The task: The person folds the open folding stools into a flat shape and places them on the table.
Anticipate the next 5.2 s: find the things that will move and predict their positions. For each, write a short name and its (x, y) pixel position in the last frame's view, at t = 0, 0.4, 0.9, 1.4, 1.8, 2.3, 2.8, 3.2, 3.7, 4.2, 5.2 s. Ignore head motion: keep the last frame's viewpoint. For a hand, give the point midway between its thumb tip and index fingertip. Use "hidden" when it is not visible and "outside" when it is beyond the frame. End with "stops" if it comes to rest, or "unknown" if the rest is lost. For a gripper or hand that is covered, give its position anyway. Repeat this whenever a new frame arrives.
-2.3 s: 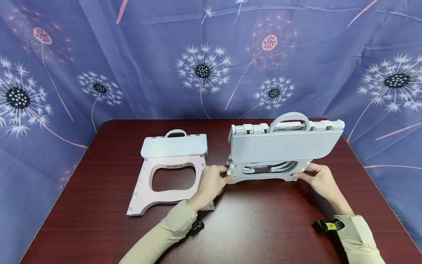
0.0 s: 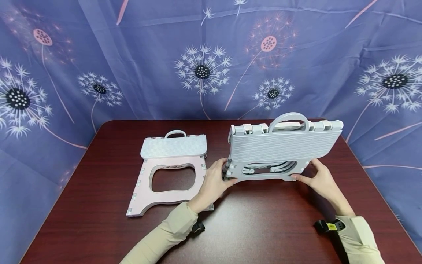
light blue folding stool: (279, 150) (279, 150) (279, 150) (279, 150) (280, 151) (279, 151) (279, 151) (279, 151) (279, 151) (277, 148) (271, 141)

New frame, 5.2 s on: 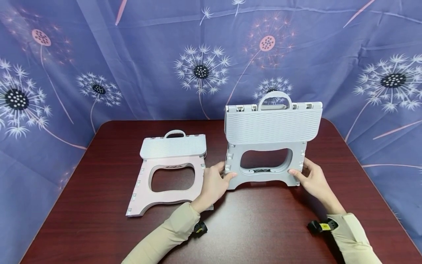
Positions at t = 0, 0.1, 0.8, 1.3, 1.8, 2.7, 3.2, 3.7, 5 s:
light blue folding stool: (270, 141) (269, 141) (267, 139) (263, 140) (263, 141) (261, 142) (261, 143) (261, 144) (258, 147)

